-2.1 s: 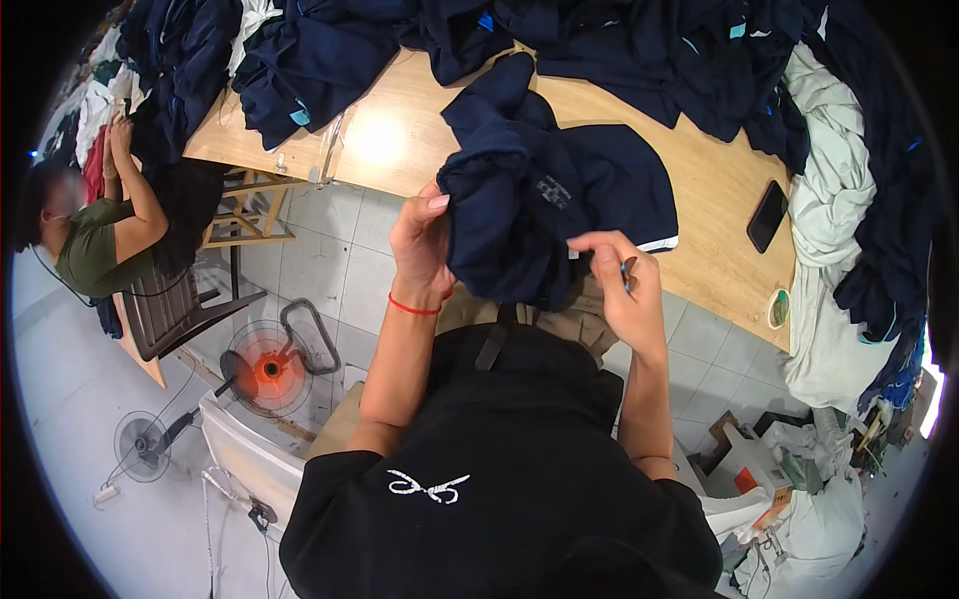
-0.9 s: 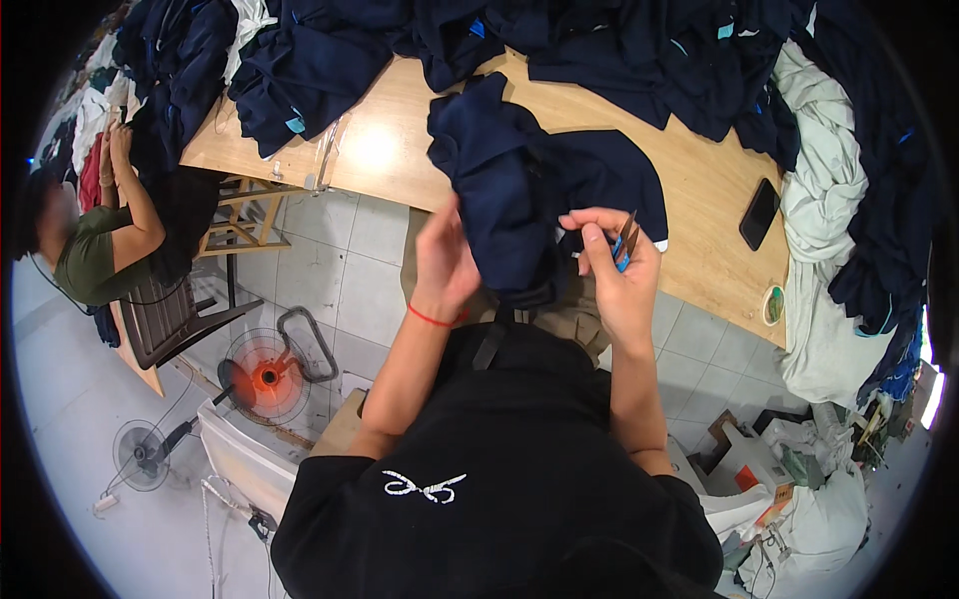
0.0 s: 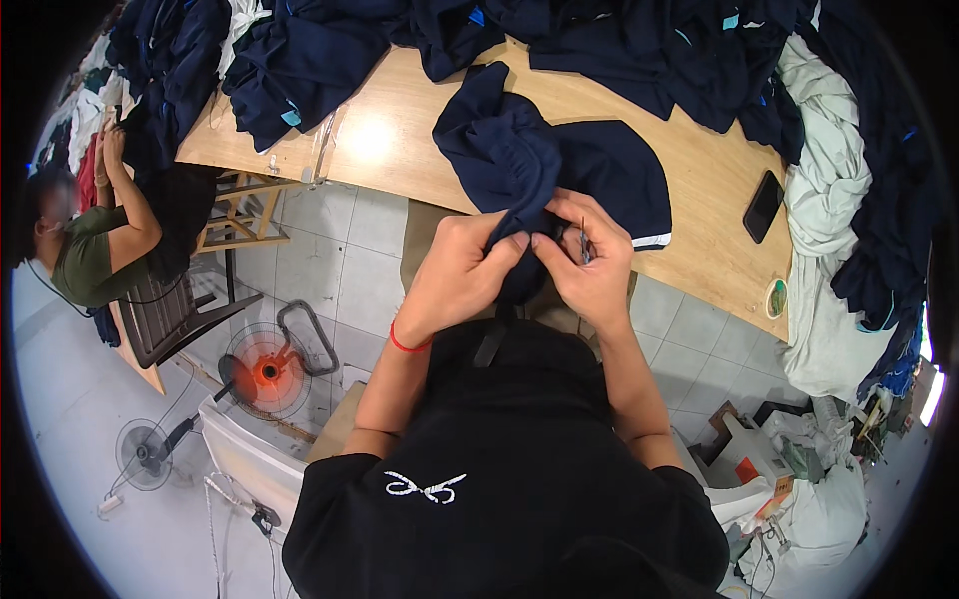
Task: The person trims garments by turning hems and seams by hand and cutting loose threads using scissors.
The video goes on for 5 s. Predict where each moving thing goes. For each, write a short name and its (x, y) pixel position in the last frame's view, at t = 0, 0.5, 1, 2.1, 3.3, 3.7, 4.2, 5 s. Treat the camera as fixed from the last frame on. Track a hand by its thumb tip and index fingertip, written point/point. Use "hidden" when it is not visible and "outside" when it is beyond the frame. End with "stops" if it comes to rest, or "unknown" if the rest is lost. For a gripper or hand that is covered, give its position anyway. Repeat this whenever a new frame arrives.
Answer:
navy shorts with white stripes: (539, 177) (555, 184) (547, 187) (538, 181) (544, 175) (550, 165) (562, 166) (638, 197)
blue thread snips: (586, 247) (625, 240) (632, 216) (737, 184) stops
left hand: (517, 235)/(520, 234) (489, 224)/(507, 197) (537, 265)/(541, 256) (464, 235)/(451, 206) (448, 200)/(449, 183) (437, 201)/(442, 175) (590, 266)/(573, 240) (572, 177)/(598, 144)
right hand: (537, 238)/(546, 204) (581, 220)/(583, 228) (589, 193)/(596, 204) (528, 249)/(544, 219) (605, 240)/(623, 206) (678, 215)/(697, 182) (596, 272)/(608, 232) (694, 246)/(723, 189)

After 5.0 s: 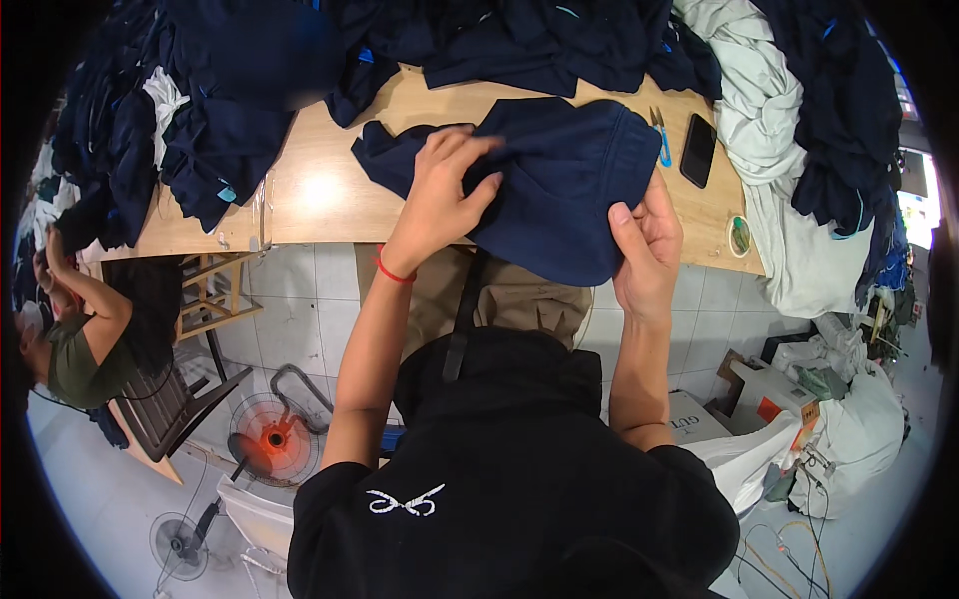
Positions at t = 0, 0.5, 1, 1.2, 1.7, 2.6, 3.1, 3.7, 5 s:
navy shorts with white stripes: (547, 180) (515, 199) (461, 183) (444, 177) (443, 180) (475, 181) (509, 160) (472, 164) (454, 170)
left hand: (484, 180)/(499, 142) (434, 221)/(434, 247) (338, 163)/(329, 148) (452, 205)/(451, 201) (411, 188)/(409, 164) (329, 227)/(292, 146) (428, 83)/(365, 37) (356, 113)/(355, 100) (401, 222)/(399, 195)
right hand: (611, 208)/(628, 144) (655, 172)/(675, 134) (615, 194)/(618, 163) (595, 205)/(595, 188) (586, 195)/(601, 175) (735, 198)/(716, 182) (718, 207)/(711, 180) (629, 189)/(630, 194) (616, 188)/(591, 181)

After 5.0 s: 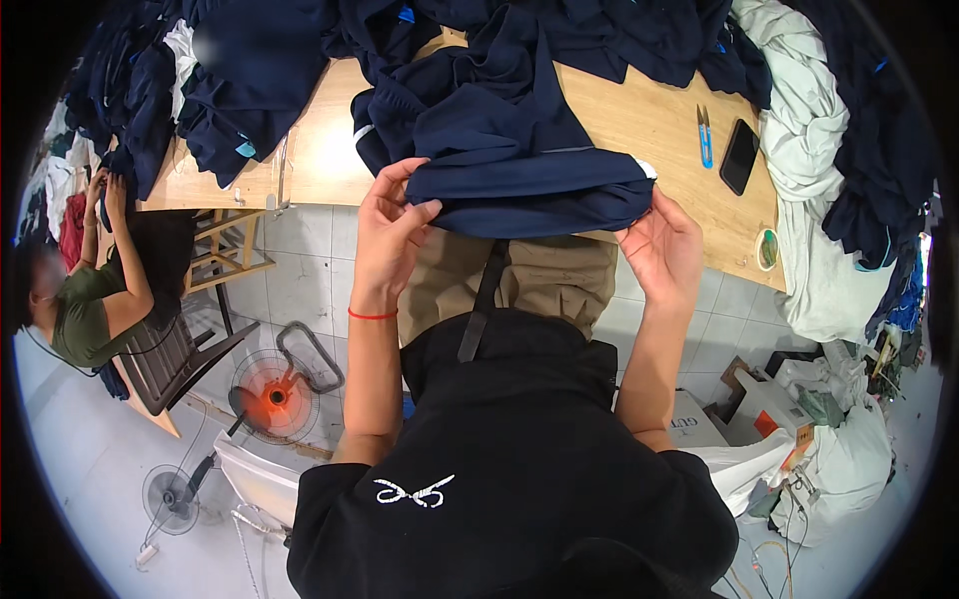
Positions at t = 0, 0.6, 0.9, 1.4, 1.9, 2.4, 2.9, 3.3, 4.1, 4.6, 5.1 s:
navy shorts with white stripes: (494, 142) (484, 159) (488, 169) (479, 157) (483, 154) (479, 153) (482, 152) (483, 134) (465, 137) (461, 143) (465, 145)
blue thread snips: (704, 136) (704, 136) (704, 136) (704, 136) (704, 136) (704, 136) (704, 136) (714, 134) (595, 199) (554, 226) (621, 194)
left hand: (431, 192)/(432, 162) (346, 182)/(364, 175) (331, 186)/(352, 186) (319, 185)/(341, 155) (387, 186)/(469, 154) (424, 195)/(455, 171) (472, 216)/(479, 189) (441, 195)/(450, 166) (488, 208)/(487, 181) (496, 227)/(495, 197) (455, 192)/(447, 155)
right hand: (660, 185)/(635, 172) (654, 188)/(635, 188) (660, 192)/(649, 188) (641, 192)/(629, 186) (639, 190)/(628, 174) (616, 195)/(597, 171) (607, 194)/(595, 164) (684, 149)/(700, 135) (598, 197)/(598, 180) (527, 235)/(566, 212) (591, 199)/(618, 190)

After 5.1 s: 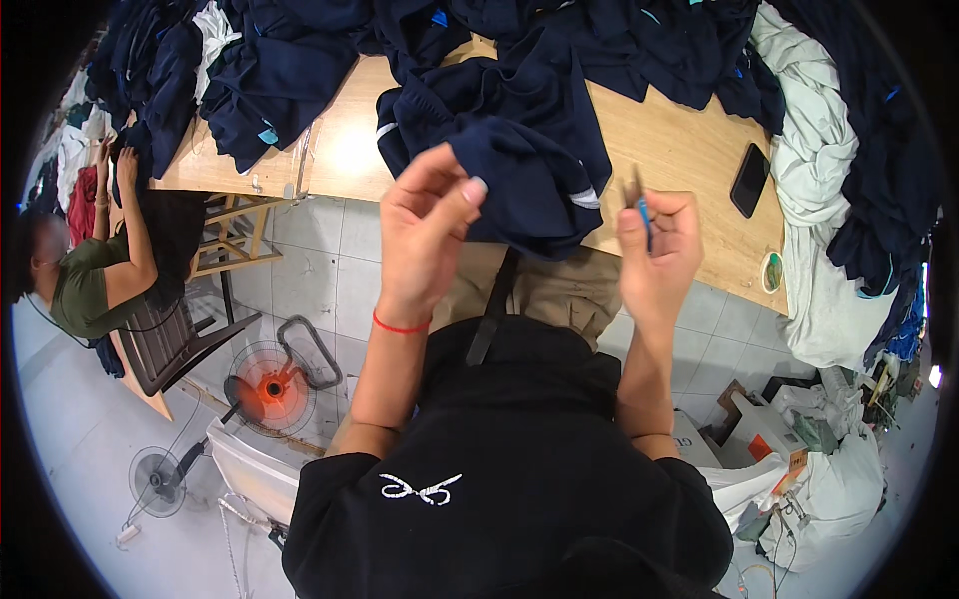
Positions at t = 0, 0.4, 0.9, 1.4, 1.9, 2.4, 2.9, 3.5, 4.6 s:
blue thread snips: (640, 207) (642, 207) (582, 193) (661, 201) (637, 221) (630, 221) (590, 247) (591, 255) (582, 247)
left hand: (481, 195)/(475, 158) (432, 149)/(456, 149) (457, 215)/(438, 207) (489, 206)/(511, 211) (491, 195)/(533, 202) (521, 208)/(525, 190) (529, 227)/(534, 210) (536, 247)/(540, 227) (534, 241)/(536, 223)
right hand: (610, 212)/(635, 205) (617, 197)/(610, 204) (563, 193)/(573, 181) (647, 181)/(648, 193) (626, 196)/(602, 186) (601, 224)/(594, 227) (557, 252)/(587, 244) (554, 256)/(587, 251) (548, 248)/(580, 248)

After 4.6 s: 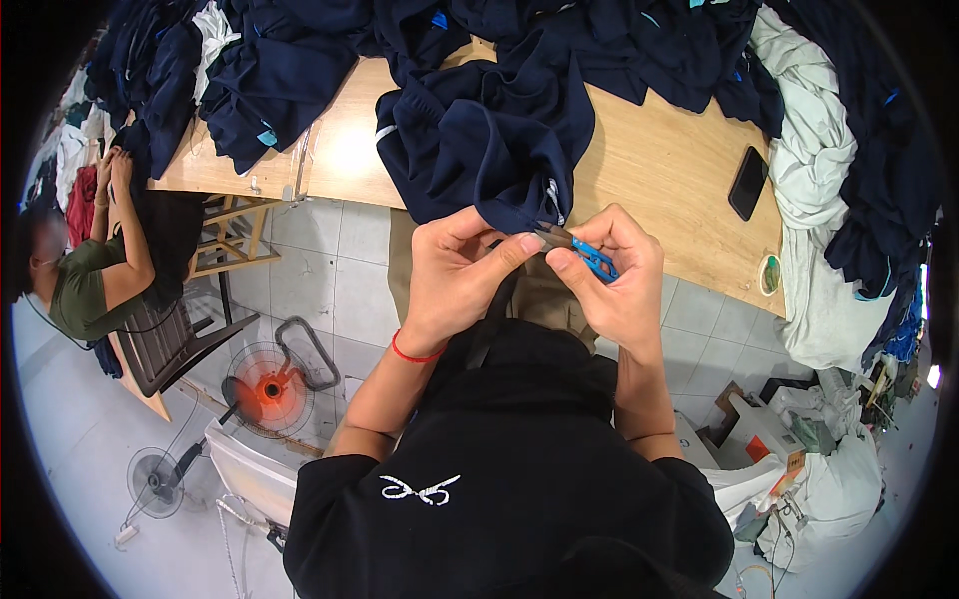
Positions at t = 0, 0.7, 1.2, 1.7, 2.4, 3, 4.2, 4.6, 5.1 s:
navy shorts with white stripes: (487, 141) (486, 145) (487, 142) (483, 137) (481, 141) (479, 131) (566, 153) (538, 150) (594, 101)
blue thread snips: (581, 252) (589, 252) (612, 209) (597, 238) (606, 250) (629, 233) (837, 137) (647, 216) (745, 164)
left hand: (533, 245)/(535, 226) (530, 235)/(533, 216) (508, 219)/(508, 180) (497, 206)/(469, 149) (510, 228)/(491, 169) (425, 198)/(457, 170) (411, 38)/(408, 24) (413, 152)/(395, 140) (480, 122)/(474, 97)
right hand: (547, 252)/(579, 252) (554, 256)/(584, 250) (601, 226)/(610, 228) (575, 238)/(593, 232) (569, 231)/(587, 227) (591, 215)/(593, 226) (812, 112)/(812, 107) (629, 206)/(645, 199) (730, 140)/(725, 134)

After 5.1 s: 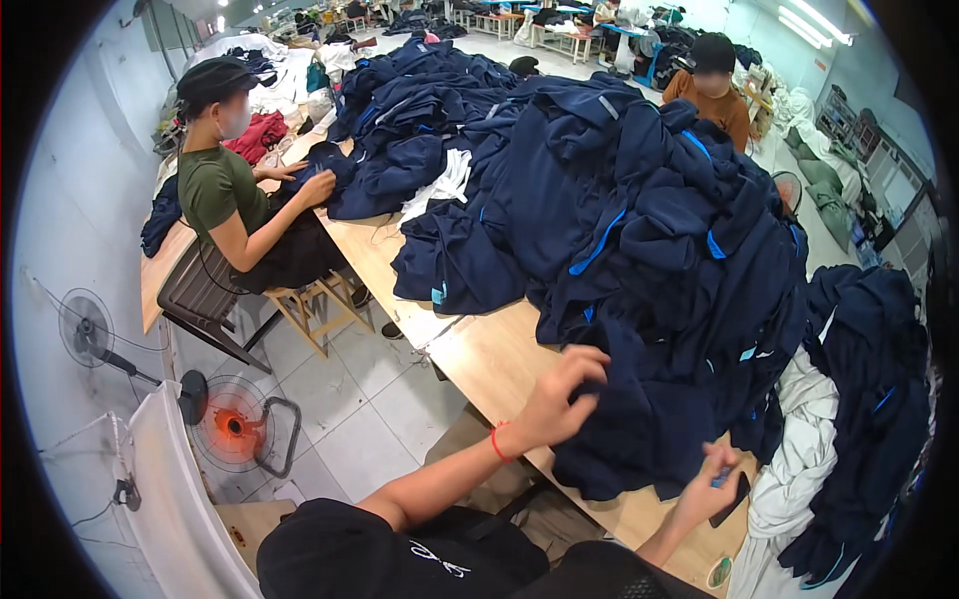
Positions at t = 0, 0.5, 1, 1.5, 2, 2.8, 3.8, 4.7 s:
navy shorts with white stripes: (652, 412) (668, 416) (662, 417) (627, 430) (622, 431) (633, 441) (618, 447) (626, 442)
blue thread snips: (725, 473) (632, 465) (612, 477) (665, 477) (671, 491) (693, 495) (681, 507) (677, 506)
left hand: (587, 395)/(596, 381) (598, 461)/(595, 444) (587, 453)/(590, 456) (550, 414)/(558, 407) (525, 384)/(532, 378) (547, 441)/(548, 450) (521, 373)/(528, 381) (492, 371)/(542, 376)
right hand: (721, 456)/(720, 452) (620, 450)/(619, 459) (591, 465)/(596, 466) (651, 467)/(652, 471) (674, 474)/(672, 473) (697, 486)/(694, 478) (683, 498)/(678, 487) (683, 492)/(686, 468)

